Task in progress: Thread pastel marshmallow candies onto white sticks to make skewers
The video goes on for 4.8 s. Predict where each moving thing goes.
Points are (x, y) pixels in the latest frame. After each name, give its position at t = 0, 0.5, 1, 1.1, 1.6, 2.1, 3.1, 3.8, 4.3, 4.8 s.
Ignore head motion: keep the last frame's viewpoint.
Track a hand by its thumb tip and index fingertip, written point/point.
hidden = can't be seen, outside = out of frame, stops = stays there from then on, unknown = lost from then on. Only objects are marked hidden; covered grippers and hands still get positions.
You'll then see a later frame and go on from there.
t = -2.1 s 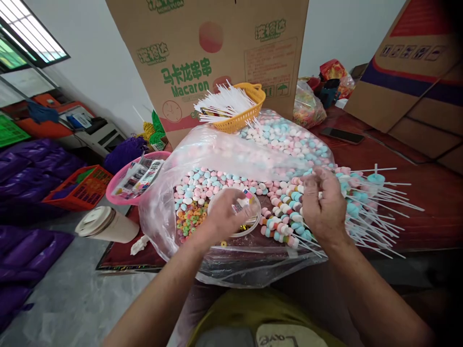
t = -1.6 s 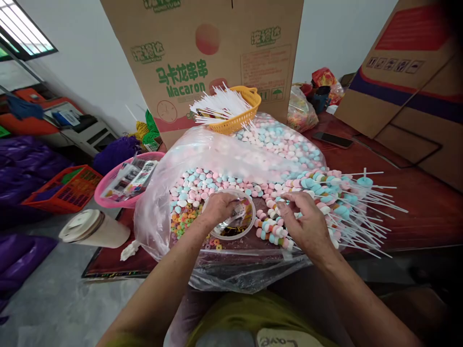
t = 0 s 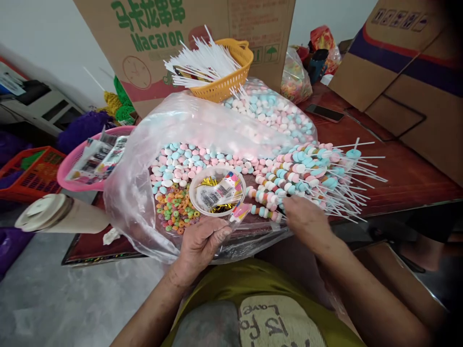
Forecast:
clear printed candy wrapper: (234, 218) (239, 218) (238, 214) (239, 215) (247, 222) (251, 243) (243, 241) (245, 234) (229, 262) (256, 229)
pastel marshmallow skewer: (268, 214) (288, 209) (288, 205) (288, 207) (280, 220) (272, 232) (261, 230) (254, 230) (228, 260) (251, 230)
left hand: (227, 231)/(230, 229) (229, 225)/(230, 221) (230, 227)/(231, 223) (229, 226)/(230, 222) (247, 236)/(244, 216) (274, 275)/(256, 257) (241, 249)/(247, 238) (257, 237)/(249, 225) (279, 258)/(276, 219) unknown
right hand: (290, 206)/(285, 210) (337, 210)/(314, 202) (343, 212)/(315, 200) (343, 213)/(313, 205) (327, 223)/(304, 222) (313, 215)/(297, 222) (305, 222)/(294, 229) (293, 231)/(279, 235) (281, 235)/(274, 239) (287, 221)/(264, 215)

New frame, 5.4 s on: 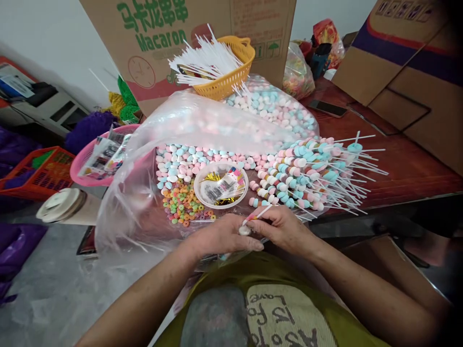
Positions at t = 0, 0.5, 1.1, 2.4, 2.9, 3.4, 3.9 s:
clear printed candy wrapper: (245, 231) (229, 252) (233, 235) (215, 225) (220, 232) (229, 235) (231, 230)
pastel marshmallow skewer: (245, 231) (229, 252) (233, 235) (215, 227) (219, 234) (228, 237) (231, 232)
gold twist tie: hidden hidden hidden (217, 192) (227, 203) (238, 210) (235, 192)
left hand: (265, 244)/(256, 246) (252, 229)/(246, 245) (225, 236)/(228, 239) (224, 198)/(225, 207) (229, 213)/(229, 225) (239, 214)/(238, 221) (245, 199)/(238, 189)
right hand: (248, 225)/(248, 231) (258, 221)/(241, 218) (237, 218)/(244, 229) (232, 206)/(215, 191) (232, 212)/(223, 184) (238, 221)/(234, 223) (245, 201)/(257, 213)

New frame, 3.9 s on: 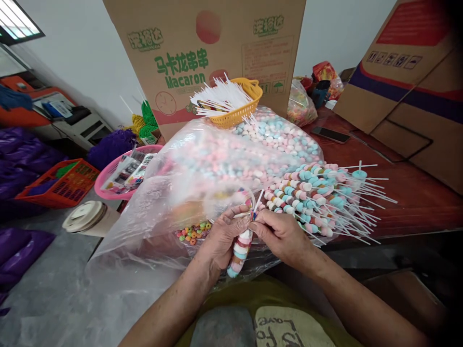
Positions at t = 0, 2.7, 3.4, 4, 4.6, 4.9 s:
clear printed candy wrapper: hidden hidden (277, 246) (268, 248) (255, 233) (251, 233)
pastel marshmallow skewer: hidden (276, 228) (276, 228) (276, 228) (276, 219) (293, 222)
left hand: (254, 221)/(247, 210) (235, 202)/(238, 196) (271, 248)/(269, 257) (261, 250)/(256, 257) (242, 240)/(247, 237) (239, 239)/(244, 236)
right hand: (254, 223)/(265, 236) (318, 245)/(313, 230) (305, 239)/(294, 226) (290, 235)/(294, 251) (306, 231)/(300, 232) (327, 236)/(318, 228)

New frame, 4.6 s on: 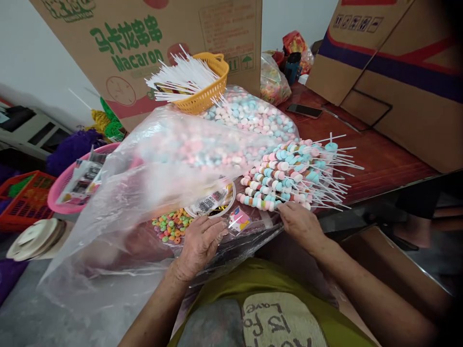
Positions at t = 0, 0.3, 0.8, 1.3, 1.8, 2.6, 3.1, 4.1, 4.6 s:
clear printed candy wrapper: (236, 222) (232, 223) (242, 232) (245, 239) (247, 249) (244, 252) (251, 245) (258, 237) (239, 242)
pastel marshmallow skewer: (259, 203) (273, 205) (266, 228) (262, 236) (262, 247) (259, 244) (260, 243) (256, 238) (237, 243)
left hand: (224, 232)/(228, 228) (220, 231)/(225, 227) (237, 234)/(233, 233) (256, 250)/(246, 239) (265, 278)/(251, 260) (258, 278)/(262, 250) (260, 273)/(269, 237) (269, 252)/(266, 238) (253, 232)/(254, 205)
right hand: (287, 210)/(283, 212) (304, 212)/(296, 207) (309, 227)/(292, 227) (303, 235)/(290, 240) (300, 242)/(292, 245) (301, 230)/(290, 235) (297, 240)/(288, 244) (278, 227)/(260, 212) (265, 216)/(272, 227)

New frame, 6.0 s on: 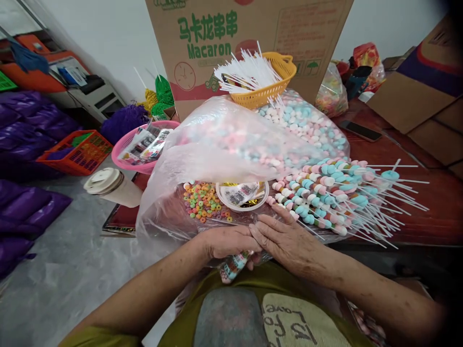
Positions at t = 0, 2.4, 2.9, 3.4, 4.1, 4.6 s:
clear printed candy wrapper: (236, 264) (237, 224) (247, 230) (251, 227) (249, 233) (252, 230)
pastel marshmallow skewer: (235, 265) (237, 226) (246, 232) (250, 229) (249, 234) (252, 231)
gold twist tie: hidden (229, 186) (256, 203) (262, 198) (263, 193) (259, 202)
left hand: (263, 248)/(257, 258) (242, 199)/(240, 204) (262, 210)/(264, 216) (260, 206)/(261, 208) (264, 204)/(263, 212) (262, 210)/(261, 214)
right hand: (269, 244)/(253, 239) (265, 199)/(264, 195) (260, 211)/(257, 180) (266, 206)/(271, 210) (265, 211)/(247, 194) (264, 210)/(257, 209)

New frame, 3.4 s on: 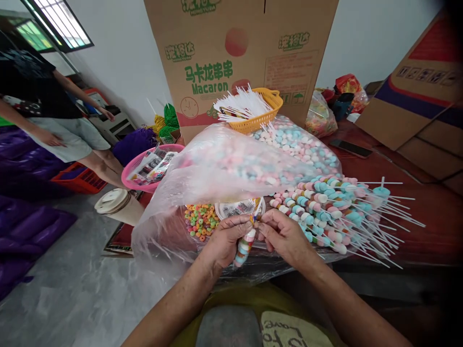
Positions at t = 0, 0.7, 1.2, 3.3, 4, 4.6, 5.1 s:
clear printed candy wrapper: hidden hidden hidden hidden (247, 202) (251, 207) (278, 237)
left hand: (253, 224)/(255, 226) (257, 222)/(257, 230) (255, 227)/(255, 232) (290, 242)/(288, 233) (259, 199)/(251, 203) (247, 217)/(250, 219) (280, 239)/(273, 249)
right hand: (259, 223)/(264, 228) (258, 229)/(242, 213) (257, 228)/(251, 227) unknown

